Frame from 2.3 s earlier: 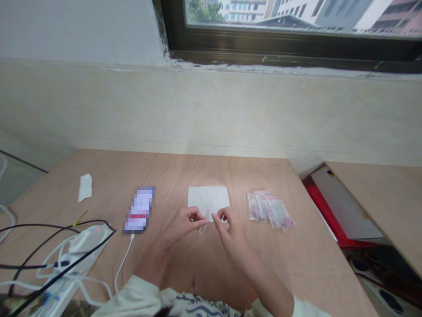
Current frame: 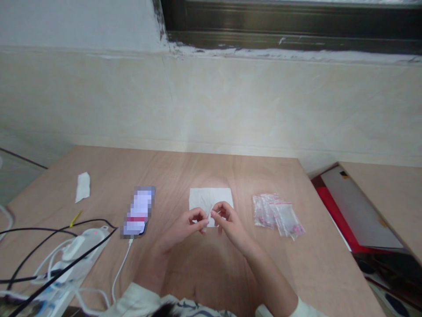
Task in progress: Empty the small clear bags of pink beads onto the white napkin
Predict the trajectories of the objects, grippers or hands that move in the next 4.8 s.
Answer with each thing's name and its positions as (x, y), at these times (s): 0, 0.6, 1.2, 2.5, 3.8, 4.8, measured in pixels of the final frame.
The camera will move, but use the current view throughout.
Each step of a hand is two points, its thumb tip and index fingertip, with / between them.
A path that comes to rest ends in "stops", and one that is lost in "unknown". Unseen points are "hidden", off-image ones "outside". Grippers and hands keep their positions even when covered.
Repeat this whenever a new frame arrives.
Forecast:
small clear zip bag: (208, 221) (207, 229) (208, 231) (210, 223) (199, 215) (201, 207)
left hand: (209, 222)/(208, 225) (208, 224)/(207, 228) (212, 225)/(208, 231) (203, 219)/(203, 221) (190, 213)/(189, 212) (195, 202)/(192, 204)
right hand: (212, 212)/(213, 211) (209, 218)/(212, 220) (209, 218)/(211, 224) (220, 221)/(221, 225) (211, 208)/(211, 211) (213, 205)/(213, 210)

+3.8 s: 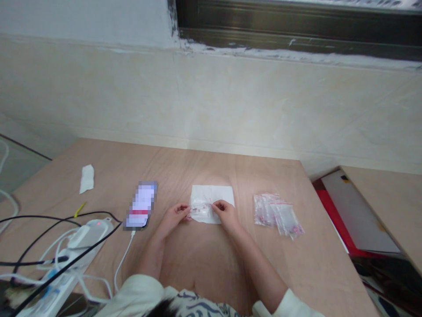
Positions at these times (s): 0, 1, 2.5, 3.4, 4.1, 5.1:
small clear zip bag: (201, 211) (204, 204) (217, 235) (221, 241) (213, 214) (229, 174)
left hand: (192, 208)/(192, 208) (198, 198)/(195, 200) (210, 216)/(209, 219) (215, 220)/(214, 227) (202, 201)/(204, 204) (199, 209)/(200, 211)
right hand: (213, 205)/(213, 208) (214, 202)/(214, 207) (225, 218)/(225, 221) (220, 219)/(222, 224) (221, 213)/(222, 218) (302, 220)/(300, 219)

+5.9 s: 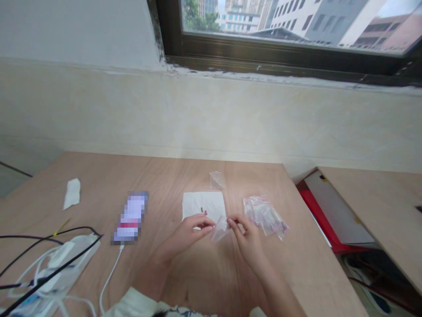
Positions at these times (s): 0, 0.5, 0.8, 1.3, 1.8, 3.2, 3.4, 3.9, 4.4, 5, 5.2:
small clear zip bag: (221, 229) (211, 227) (204, 230) (205, 230) (207, 225) (192, 216) (191, 214) (193, 211) (194, 211) (196, 209) (197, 209)
left hand: (210, 228)/(215, 227) (206, 230)/(203, 235) (208, 233)/(200, 239) (198, 225)/(192, 232) (198, 229)/(198, 230) (182, 214)/(180, 217) (183, 211)/(181, 214) (186, 207)/(184, 211) (187, 205)/(185, 208) (191, 203)/(188, 206) (192, 203)/(189, 207)
right hand: (231, 220)/(228, 225) (218, 222)/(221, 219) (205, 230)/(209, 238) (216, 230)/(218, 235) (214, 226)/(209, 226) (202, 216)/(203, 220) (203, 216)/(203, 221) (203, 215)/(204, 220) stops

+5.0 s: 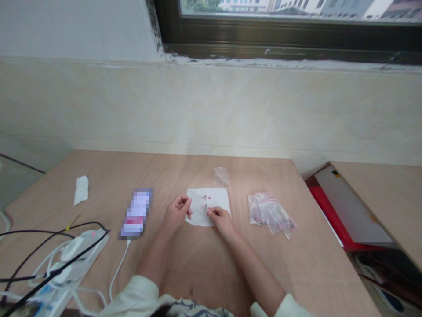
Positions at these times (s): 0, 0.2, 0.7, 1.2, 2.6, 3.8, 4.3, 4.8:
small clear zip bag: (199, 207) (200, 207) (197, 209) (196, 209) (196, 207) (202, 209) (211, 220) (210, 222)
left hand: (195, 201)/(192, 203) (195, 201)/(193, 204) (203, 208)/(202, 208) (206, 209)/(201, 205) (204, 206)/(201, 204) (206, 218)/(207, 208) (205, 215)/(204, 218) (201, 215)/(201, 219)
right hand: (208, 210)/(209, 215) (208, 209)/(209, 215) (207, 209)/(208, 216) (208, 209)/(208, 215) (207, 210)/(207, 213) (217, 208)/(218, 211) (220, 212)/(219, 214) (218, 214)/(218, 219)

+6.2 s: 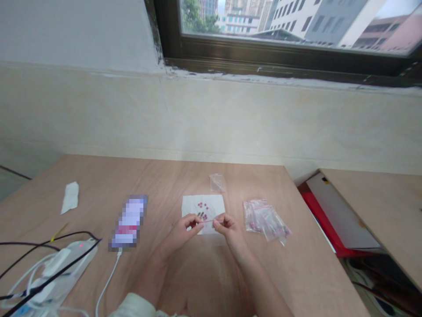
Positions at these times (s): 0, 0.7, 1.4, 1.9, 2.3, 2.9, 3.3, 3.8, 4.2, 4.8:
small clear zip bag: (210, 232) (216, 182) stops
small clear zip bag: (278, 228) (278, 228) (285, 226) (210, 234) (202, 245) (200, 233) (187, 222) (187, 221) (189, 219) (195, 218)
left hand: (203, 224)/(203, 228) (182, 213)/(185, 212) (191, 219)/(192, 217) (205, 243)/(200, 245) (200, 241)/(193, 247) (187, 227)/(190, 220) (180, 224)/(178, 224) (177, 224)/(175, 226) (179, 221)/(176, 222) (188, 218)/(186, 220)
right hand: (214, 219)/(217, 226) (228, 185)/(231, 182) (295, 234)/(291, 227) (217, 233)/(221, 231) (207, 239)/(212, 246) (209, 232)/(203, 228) (201, 223)/(203, 222) (202, 224)/(201, 228) (203, 222)/(202, 226) (203, 220)/(203, 225)

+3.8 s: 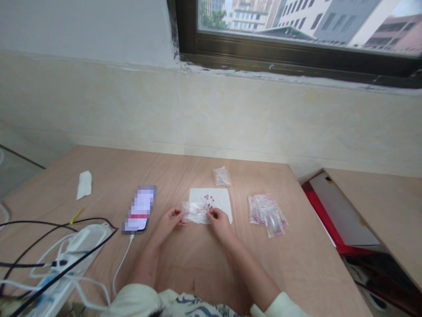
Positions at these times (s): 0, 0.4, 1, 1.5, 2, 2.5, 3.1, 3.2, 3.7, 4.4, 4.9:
small clear zip bag: (194, 210) (196, 209) (202, 208) (201, 208) (202, 207) (201, 206) (200, 208) (200, 208) (209, 219) (212, 232) (218, 236)
left hand: (187, 212)/(183, 214) (188, 209)/(185, 210) (197, 206)/(195, 209) (195, 206)/(192, 208) (197, 205)/(194, 207) (196, 205)/(193, 207) (195, 208)/(192, 210) (195, 212)/(192, 214) (201, 215)/(203, 216) (206, 218)/(204, 223) (210, 219)/(210, 224)
right hand: (208, 214)/(208, 217) (209, 212)/(209, 216) (210, 211)/(209, 215) (210, 210)/(209, 214) (210, 209)/(210, 213) (207, 208)/(210, 210) (208, 209)/(207, 208) (209, 208)/(209, 206) (215, 213)/(216, 213) (215, 218)/(217, 221) (217, 217)/(221, 222)

